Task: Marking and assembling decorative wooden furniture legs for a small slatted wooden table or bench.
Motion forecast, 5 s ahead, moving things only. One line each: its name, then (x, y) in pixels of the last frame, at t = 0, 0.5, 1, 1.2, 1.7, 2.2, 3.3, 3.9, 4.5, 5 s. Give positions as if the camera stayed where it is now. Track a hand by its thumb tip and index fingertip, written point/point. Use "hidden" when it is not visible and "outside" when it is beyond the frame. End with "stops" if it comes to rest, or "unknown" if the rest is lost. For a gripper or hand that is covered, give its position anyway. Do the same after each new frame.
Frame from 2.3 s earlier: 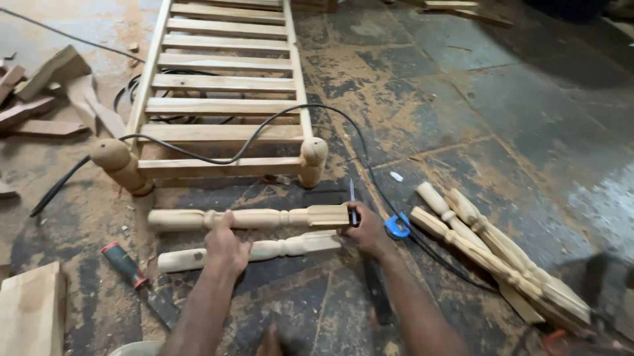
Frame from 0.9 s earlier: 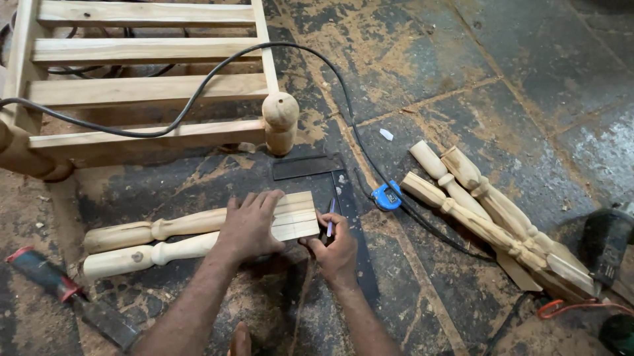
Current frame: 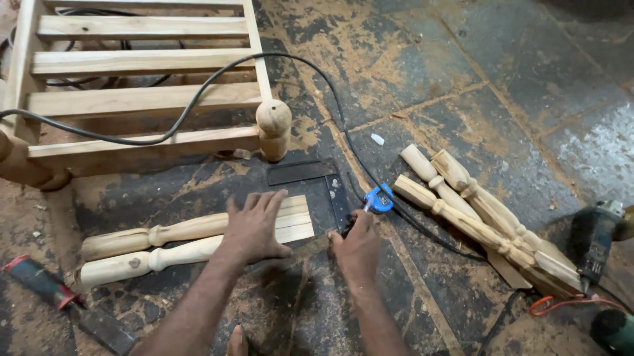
tan turned wooden leg: (196, 227) (193, 229) (180, 227) stops
pale turned wooden leg: (197, 251) (195, 252) (175, 252) stops
black metal try square: (338, 203) (329, 206) (295, 217) (291, 216) (287, 219) (286, 219) (286, 220) (287, 220) (281, 204) (286, 203)
blue ballpoint pen: (363, 213) (359, 217) (325, 233) (323, 233) (318, 239) (318, 236) (313, 236) (313, 226) (288, 223) (280, 228)
left hand: (287, 257)/(283, 192) (289, 255)/(284, 185) (273, 260)/(284, 176) (269, 260)/(283, 178) (267, 254)/(280, 183) (269, 256)/(279, 185) (267, 257)/(278, 186) (268, 255)/(279, 186) (265, 255)/(276, 185) (270, 250)/(280, 187)
right hand: (330, 232)/(353, 213) (328, 231)/(352, 215) (291, 249)/(316, 230) (289, 252)/(313, 235) (288, 258)/(310, 238) (284, 259)/(308, 238) (285, 261)/(304, 238) (306, 231)/(308, 224) (281, 222)/(281, 207) (273, 226)/(277, 213)

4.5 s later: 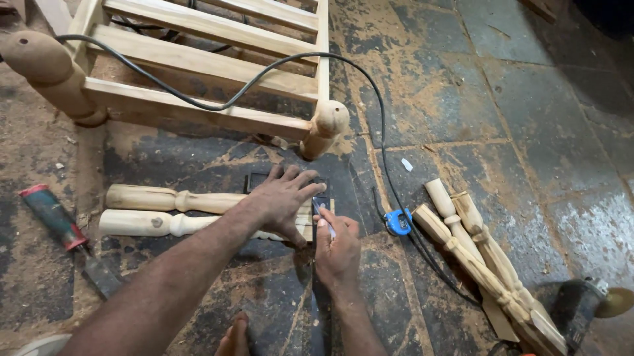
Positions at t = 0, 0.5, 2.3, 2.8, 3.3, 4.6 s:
tan turned wooden leg: (218, 203) (221, 204) (288, 254) (304, 250) (301, 234) (269, 206)
pale turned wooden leg: (203, 225) (206, 226) (259, 232) (269, 230) (248, 228) (200, 207)
black metal try square: (320, 206) (323, 206) (398, 245) stops
green circular saw: outside outside outside outside outside (570, 344)
left hand: (295, 251)/(321, 186) (299, 248)/(322, 189) (259, 237)/(249, 200) (278, 244)/(270, 209) (290, 244)/(297, 200) (261, 243)/(263, 216)
right hand: (322, 224)/(323, 209) (314, 226)/(318, 214) (599, 285)/(588, 266) unknown

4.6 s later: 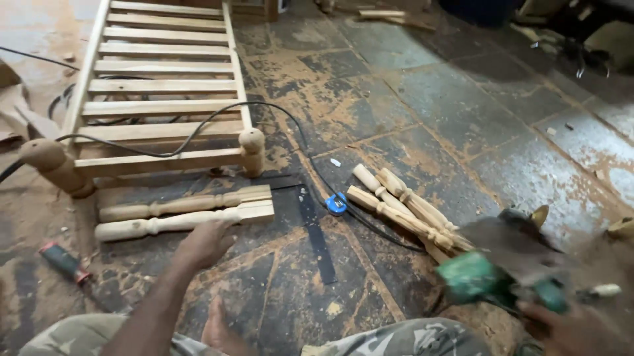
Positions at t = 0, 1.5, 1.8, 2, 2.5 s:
pale turned wooden leg: (186, 222) (213, 239) (233, 244) (256, 261) (244, 264)
blue ballpoint pen: hidden hidden hidden (354, 199) (341, 206)
green circular saw: (505, 272) (391, 246) stops
left hand: (234, 240)/(234, 224) (242, 264)/(260, 248) (262, 267)/(277, 259) (276, 290)/(290, 284) (268, 285)/(278, 278)

